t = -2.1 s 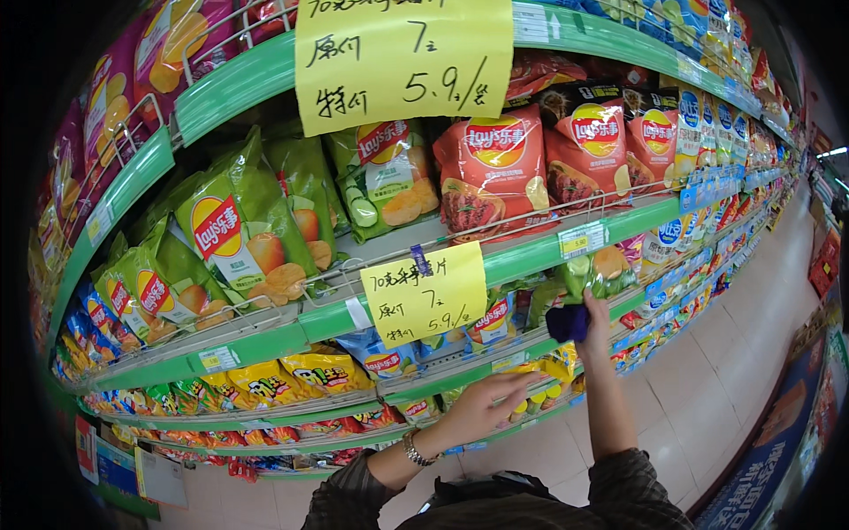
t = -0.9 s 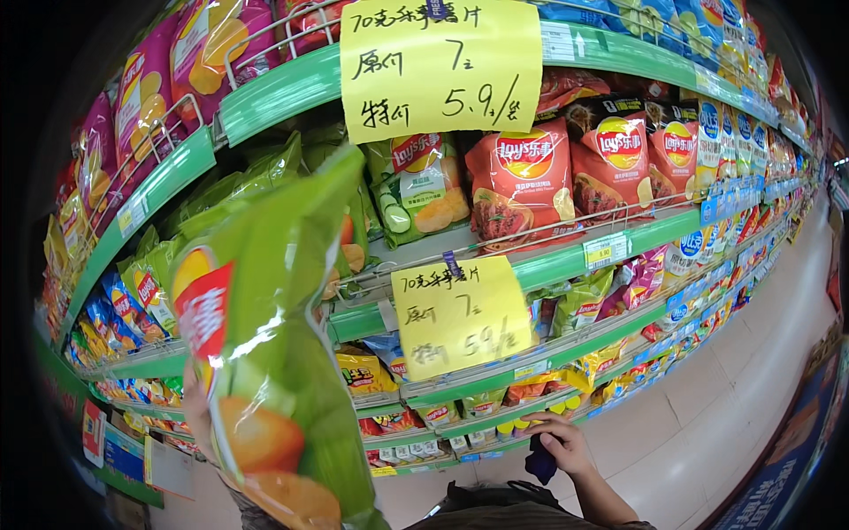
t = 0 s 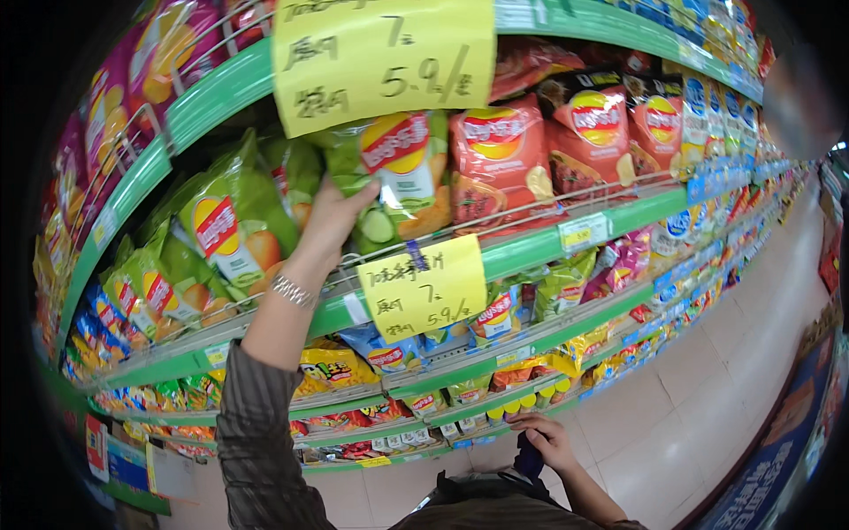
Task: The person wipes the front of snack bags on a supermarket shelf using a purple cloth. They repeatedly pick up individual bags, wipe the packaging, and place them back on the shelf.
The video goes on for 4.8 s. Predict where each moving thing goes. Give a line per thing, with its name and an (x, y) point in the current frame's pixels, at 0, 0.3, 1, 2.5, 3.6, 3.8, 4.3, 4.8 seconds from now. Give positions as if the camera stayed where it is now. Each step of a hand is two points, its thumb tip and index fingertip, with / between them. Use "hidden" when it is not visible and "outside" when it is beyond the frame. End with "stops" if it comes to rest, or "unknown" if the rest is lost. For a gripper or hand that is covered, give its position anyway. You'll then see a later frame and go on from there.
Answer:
purple cloth: (528, 457) (568, 384) (527, 326) (572, 421) (508, 209) (495, 209) stops
green Lay's cucumber chip bag: (391, 175) (385, 179) (385, 179) (381, 180) (368, 138) (358, 145) (358, 145) hidden
green Lay's cucumber chip bag: hidden hidden (504, 303) (529, 384) (469, 129) (423, 148) (402, 170) (374, 181)
left hand: (379, 182)/(361, 166) (389, 341)/(346, 280) (459, 406)/(467, 384) (405, 205)/(430, 150) (402, 210)/(412, 200) (369, 248)/(377, 242) (413, 220)/(333, 147) (397, 227)/(337, 188)
right hand: (525, 432)/(514, 428) (564, 360)/(567, 341) (528, 295)/(532, 277) (577, 368)/(576, 344) (541, 152)/(557, 114) (491, 135)/(493, 105) (442, 131)/(444, 116) (425, 138)/(436, 123)

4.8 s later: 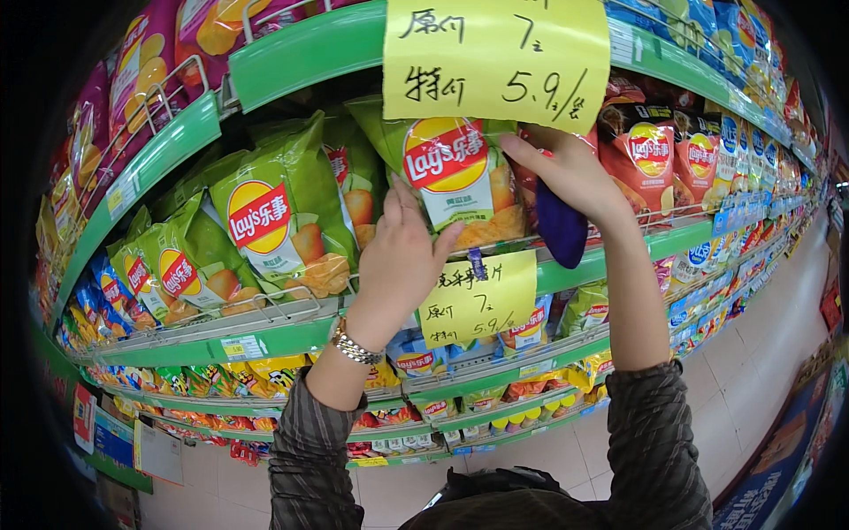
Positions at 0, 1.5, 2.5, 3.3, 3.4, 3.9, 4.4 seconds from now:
purple cloth: (561, 223) (375, 468) (351, 440) (379, 450) (366, 449) (386, 484) (422, 474)
left hand: (458, 229)/(397, 181) (375, 471)/(368, 434) (339, 431)/(343, 404) (344, 452)/(348, 409) (346, 458)/(353, 425) (371, 458)/(374, 451) (274, 282)/(245, 227)
right hand: (506, 143)/(510, 129) (377, 468)/(361, 446) (384, 457)/(397, 432) (385, 460)/(385, 437) (382, 463)/(386, 437) (412, 480)/(403, 469) (435, 469)/(424, 456)

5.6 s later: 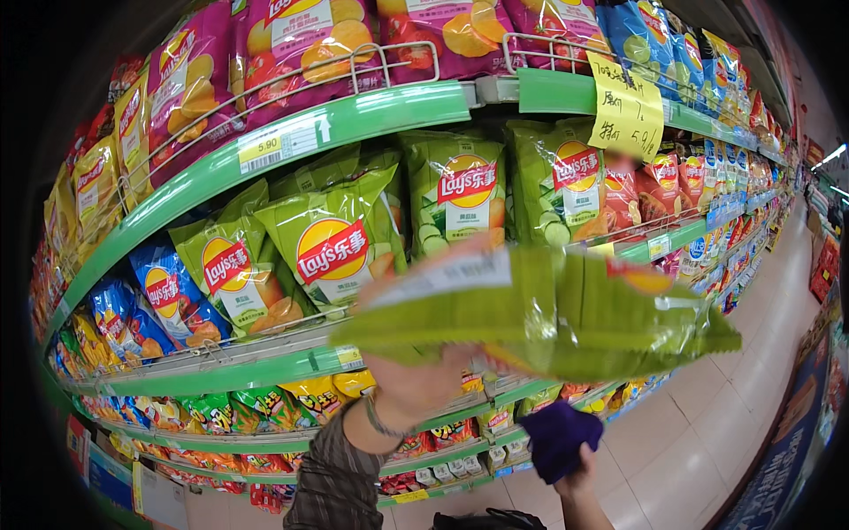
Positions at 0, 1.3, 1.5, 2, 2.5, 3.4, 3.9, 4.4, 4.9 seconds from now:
purple cloth: (560, 439) (441, 429) (446, 420) (447, 429) (508, 415) (448, 442) (494, 450) (458, 462) (522, 466)
green Lay's cucumber chip bag: (537, 315) (493, 417) (475, 439) (450, 465) (427, 458) (423, 448) (392, 472) (407, 491) (438, 465)
left hand: (475, 323)/(418, 270) (426, 423)/(443, 417) (413, 425)/(437, 418) (400, 422)/(425, 409) (354, 424)/(383, 416) (370, 412)/(397, 408) (355, 409)/(374, 430) (360, 439)/(357, 420) (337, 415)/(400, 409)
right hand: (585, 447)/(567, 418) (438, 462)/(434, 429) (453, 447)/(447, 415) (460, 453)/(450, 426) (534, 407)/(521, 396) (436, 466)/(443, 429) (495, 463)/(487, 442) (452, 471)/(441, 465) (493, 475)/(494, 461)

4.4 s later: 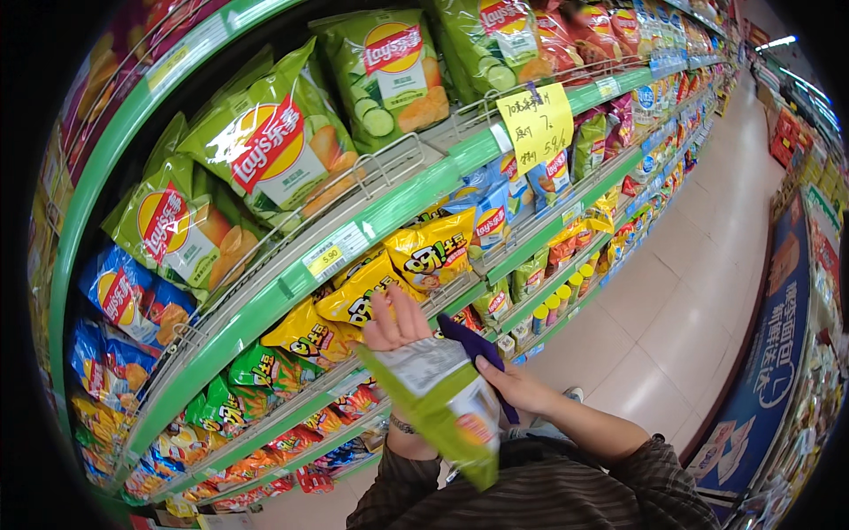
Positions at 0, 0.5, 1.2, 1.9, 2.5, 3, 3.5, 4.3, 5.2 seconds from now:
purple cloth: (478, 351) (543, 337) (580, 313) (479, 341) (482, 368) (575, 318) (545, 347) (584, 291) (496, 203)
green Lay's cucumber chip bag: (438, 401) (459, 363) (484, 351) (476, 351) (511, 354) (498, 347) (493, 369) (509, 251) (494, 215)
left hand: (367, 357)/(355, 334) (334, 342)/(397, 312) (428, 351)/(444, 348) (425, 365)/(443, 369) (433, 352)/(464, 346) (433, 351)/(465, 343) (448, 362)/(483, 357) (408, 374)/(446, 365) (438, 378)/(467, 372)
right hand: (476, 362)/(461, 362) (518, 355)/(512, 341) (588, 318)/(576, 297) (464, 390)/(455, 351) (469, 417)/(450, 384) (595, 304)/(577, 300) (522, 397)/(513, 357) (561, 264)/(558, 257) (488, 155)/(497, 155)

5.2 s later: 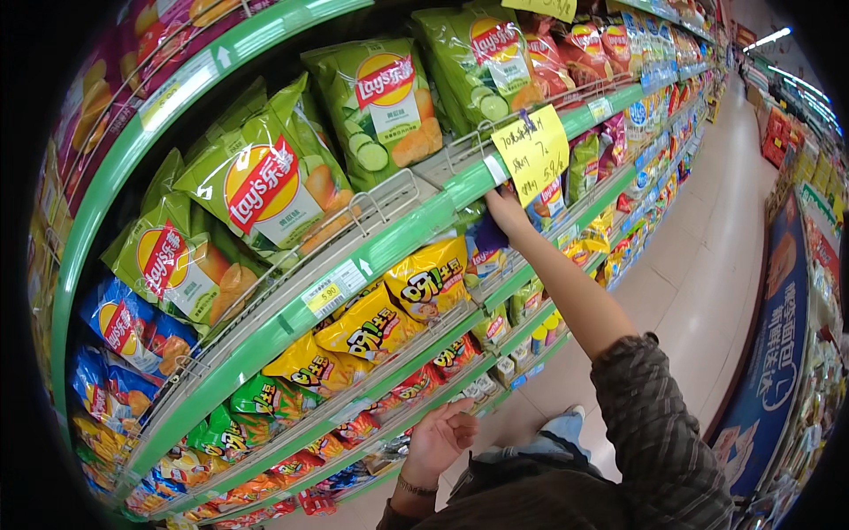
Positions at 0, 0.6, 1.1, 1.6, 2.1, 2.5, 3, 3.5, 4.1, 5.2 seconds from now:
purple cloth: (490, 231) (524, 200) (396, 102) (515, 233) (498, 357) (470, 344) (481, 324) (460, 354) (505, 406) (543, 342)
green Lay's cucumber chip bag: (489, 246) (474, 215) stops
green Lay's cucumber chip bag: (378, 109) (378, 109) (388, 119) (523, 140) (489, 336) (502, 352) (477, 364) (480, 353) (468, 356) (476, 360)
left hand: (437, 406)/(466, 400) (442, 411)/(472, 408) (433, 419)/(466, 412) (436, 406)/(448, 383) (496, 393)/(453, 351) (495, 407)/(480, 376) (476, 410)/(464, 387) (465, 411)/(462, 396) (434, 399)/(442, 390) (434, 409)/(445, 399)
right hand: (481, 184)/(489, 182) (515, 156)/(499, 157) (357, 98)/(362, 51) (485, 198)/(518, 182) (503, 346)/(500, 300) (492, 362)/(460, 344) (489, 349)/(471, 322) (465, 385)/(440, 354) (515, 438)/(487, 410) (533, 340)/(512, 350)

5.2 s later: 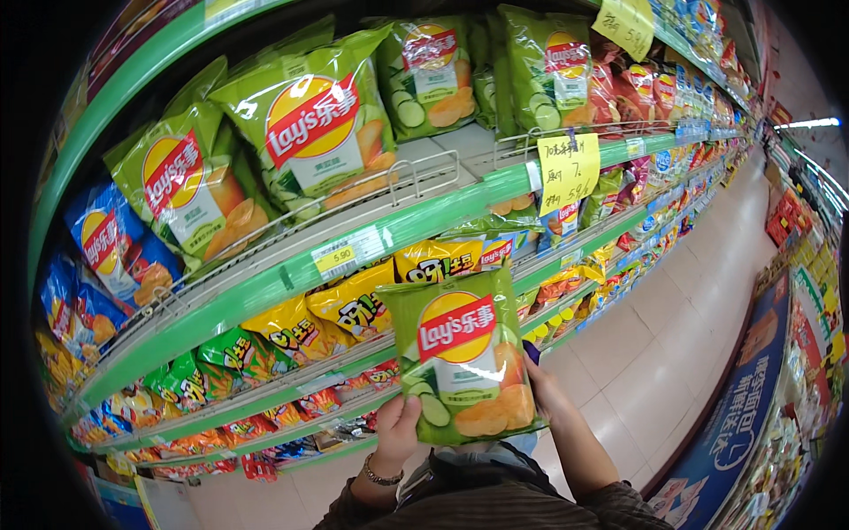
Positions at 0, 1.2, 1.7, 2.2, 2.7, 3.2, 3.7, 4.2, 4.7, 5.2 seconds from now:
purple cloth: (532, 354) (462, 355) (477, 392) (483, 347) (462, 360) (544, 351) (497, 352) (486, 353) (500, 342) (515, 350)
green Lay's cucumber chip bag: (462, 358) (448, 390) (453, 392) (449, 402) (437, 388) (443, 386) (439, 386) (436, 394) (423, 394) (424, 393)
left hand: (414, 399)/(426, 391) (414, 388)/(426, 368) (443, 421)/(434, 376) (426, 417)/(426, 384) (396, 376)/(428, 365) (391, 380)/(412, 367) (393, 381)/(410, 366) (394, 383)/(409, 367) (382, 388)/(396, 374) (380, 385)/(395, 370)
right hand: (523, 350)/(499, 355) (453, 392)/(442, 348) (487, 424)/(464, 383) (481, 371)/(473, 336) (463, 400)/(448, 359) (556, 352)/(532, 329) (502, 341)/(498, 313) (484, 350)/(479, 321) (496, 336)/(496, 308) (512, 333)/(502, 336)

